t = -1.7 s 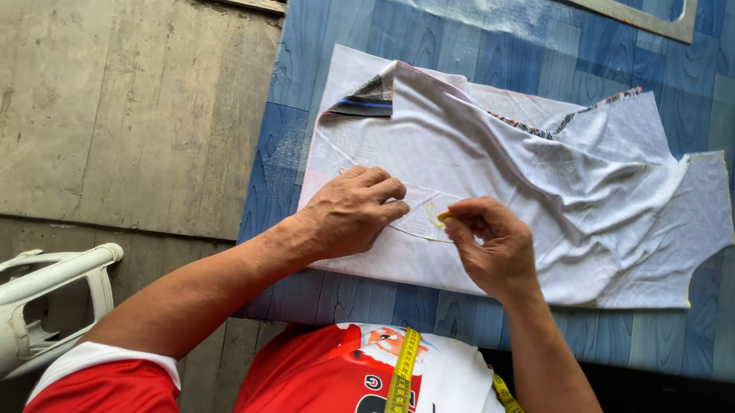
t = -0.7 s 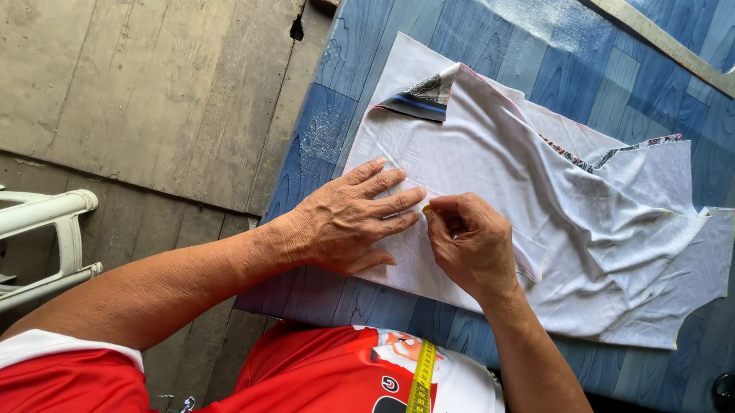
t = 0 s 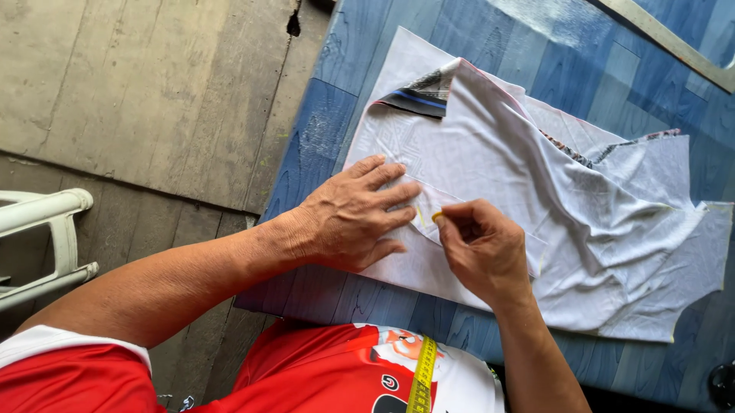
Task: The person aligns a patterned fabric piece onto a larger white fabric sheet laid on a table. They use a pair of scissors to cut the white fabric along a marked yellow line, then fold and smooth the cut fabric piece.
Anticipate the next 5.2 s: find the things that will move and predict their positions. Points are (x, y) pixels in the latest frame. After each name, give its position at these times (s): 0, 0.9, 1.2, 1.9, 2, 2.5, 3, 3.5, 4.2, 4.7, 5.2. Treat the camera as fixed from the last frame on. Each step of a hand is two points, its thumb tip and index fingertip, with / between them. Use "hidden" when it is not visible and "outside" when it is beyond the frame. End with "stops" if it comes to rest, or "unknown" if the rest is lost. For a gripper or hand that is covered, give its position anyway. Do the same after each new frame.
large white fabric panel: (532, 201) (532, 201) (532, 201) (532, 201) (532, 201) (532, 201) (532, 201) (535, 211) (475, 193) (483, 185) (535, 207)
yellow tailor's chalk: (438, 216) (436, 207) (437, 205) (453, 212) (452, 208) (444, 210) (459, 229) (618, 328) hidden hidden hidden
left hand: (406, 244)/(408, 214) (418, 230)/(454, 185) (421, 236)/(458, 183) (422, 234)/(458, 181) (421, 235)/(457, 183) (431, 233)/(466, 186) (433, 239)/(467, 185) (442, 162)/(455, 117) (455, 204)/(478, 183) (396, 139)/(390, 98) (419, 56)/(399, 55)
right hand: (439, 220)/(441, 213) (436, 208)/(440, 205) (440, 209)/(441, 205) (456, 211)/(459, 210) (456, 205)/(461, 205) (452, 202)/(452, 207) (468, 225)/(473, 228) (632, 328)/(622, 321) (709, 235)/outside (708, 183)/(718, 160) (513, 237)/(516, 237)

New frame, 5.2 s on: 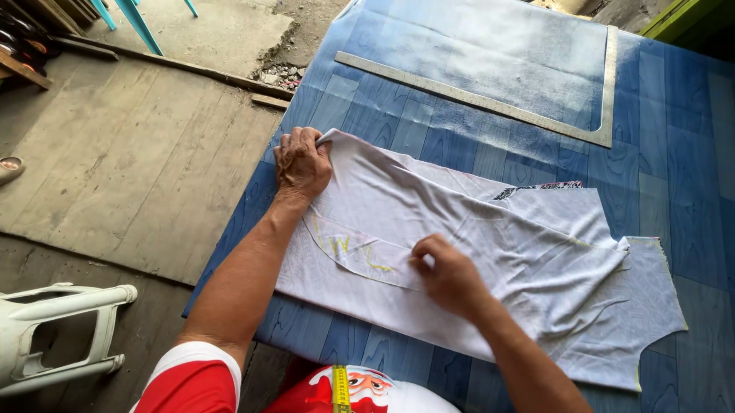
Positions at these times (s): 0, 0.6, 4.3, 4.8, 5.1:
large white fabric panel: (477, 258) (474, 255) (387, 245) (415, 228) (409, 222)
small curved patterned fabric strip: (365, 255) (426, 238) outside (634, 377) (631, 347)
left hand: (330, 143)/(319, 145) (343, 134)/(338, 132) unknown
right hand: (412, 260)/(414, 260) (459, 224)/(452, 225) (618, 376)/(631, 394) (594, 313)/(606, 330) (595, 316)/(607, 325)

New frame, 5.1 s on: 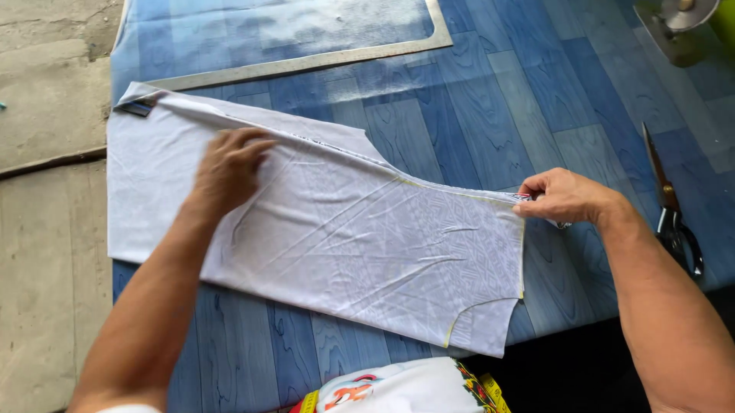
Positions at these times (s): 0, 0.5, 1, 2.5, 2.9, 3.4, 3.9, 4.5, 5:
large white fabric panel: (322, 212) (322, 219) (327, 227) (328, 234) (324, 235) (328, 238) (330, 235) (334, 239) (327, 235)
small curved patterned fabric strip: (558, 220) (551, 218) (545, 234) (542, 234) (542, 236) (543, 236) (544, 237) stops
left hand: (262, 157)/(274, 142) (329, 153)/(333, 155) (326, 144)/(331, 145) (336, 134)/(338, 133) (349, 164)/(359, 160) (345, 179)/(354, 178) (344, 185)/(348, 185) (346, 193)/(344, 197) (334, 205)/(348, 193)
right hand: (517, 212)/(530, 214) (512, 252)/(523, 254) (517, 228)/(520, 231) (517, 228)/(520, 230) (516, 228)/(519, 231) (518, 228)/(520, 231) (519, 229)/(524, 232) stops

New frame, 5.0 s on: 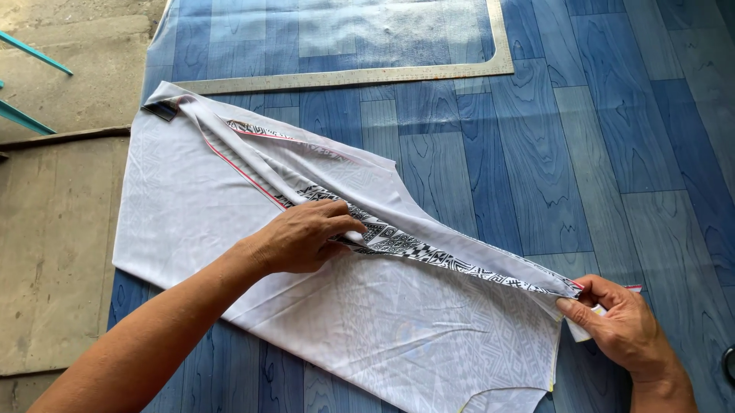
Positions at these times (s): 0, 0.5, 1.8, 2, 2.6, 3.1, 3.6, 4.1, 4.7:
large white fabric panel: (339, 264) (339, 267) (325, 247) (321, 245) (315, 241) (320, 270) (320, 270) (340, 249) (399, 226)
small curved patterned fabric strip: (588, 319) (590, 321) (588, 314) (595, 319) (577, 343) outside (214, 270) stops
left hand: (346, 247)/(363, 236) (349, 226)/(350, 228) (406, 217)/(407, 215) (417, 244)/(429, 237) (513, 296)/(511, 290) outside/(528, 383) (212, 236)/(199, 192) (309, 172)/(320, 155) (171, 187)/(154, 172)
right hand: (563, 304)/(563, 304) (563, 304)/(562, 300) (561, 300)/(568, 298) (558, 296)/(562, 295) (562, 312)/(564, 309) (524, 404)/(512, 387) (438, 265)/(441, 232) (558, 268)/(572, 272) (667, 301)/(678, 296)

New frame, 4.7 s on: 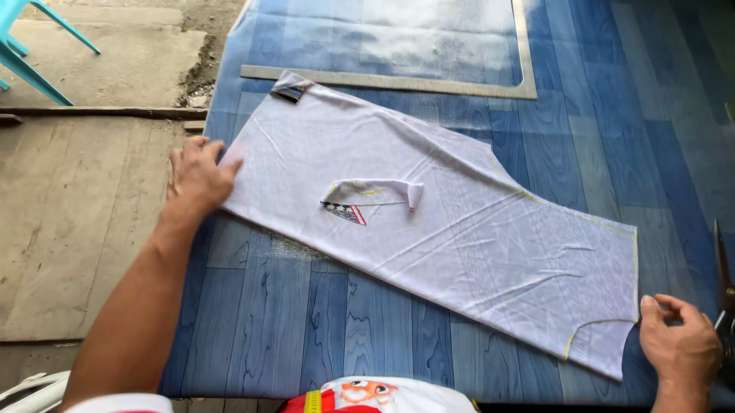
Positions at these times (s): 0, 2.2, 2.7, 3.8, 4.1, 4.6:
large white fabric panel: (425, 218) (366, 204) (359, 181) (394, 214) (402, 204) (417, 234)
left hand: (238, 154)/(221, 140) (387, 242)/(391, 229) (246, 171)/(225, 143) (404, 217)/(431, 217) (347, 194)/(348, 167) (332, 280)/(343, 263)
right hand: (649, 302)/(658, 300) (499, 85)/(486, 55) (341, 169)/(336, 144) (515, 181)/(512, 156) (480, 212)/(471, 183) (418, 376)/(417, 323)

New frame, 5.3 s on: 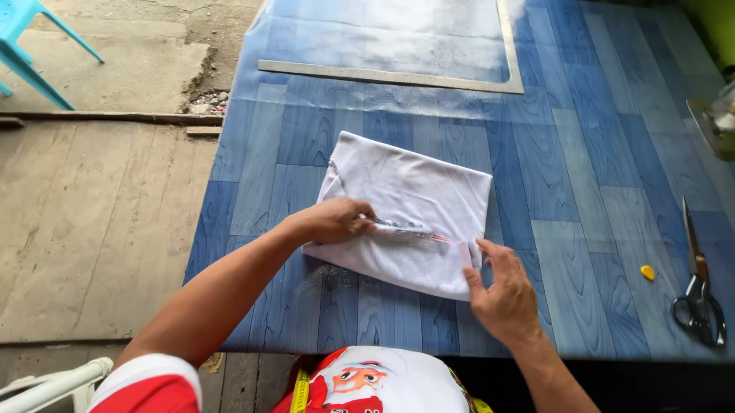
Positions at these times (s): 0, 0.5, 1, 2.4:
large white fabric panel: (404, 212) (402, 203) (414, 187) (414, 192)
left hand: (372, 225)/(372, 226) (391, 275)/(397, 251) (421, 246)/(418, 216) (430, 198)/(422, 182)
right hand: (462, 274)/(472, 246) (429, 263)/(436, 250) (425, 220)/(434, 213) (438, 191)/(440, 171)

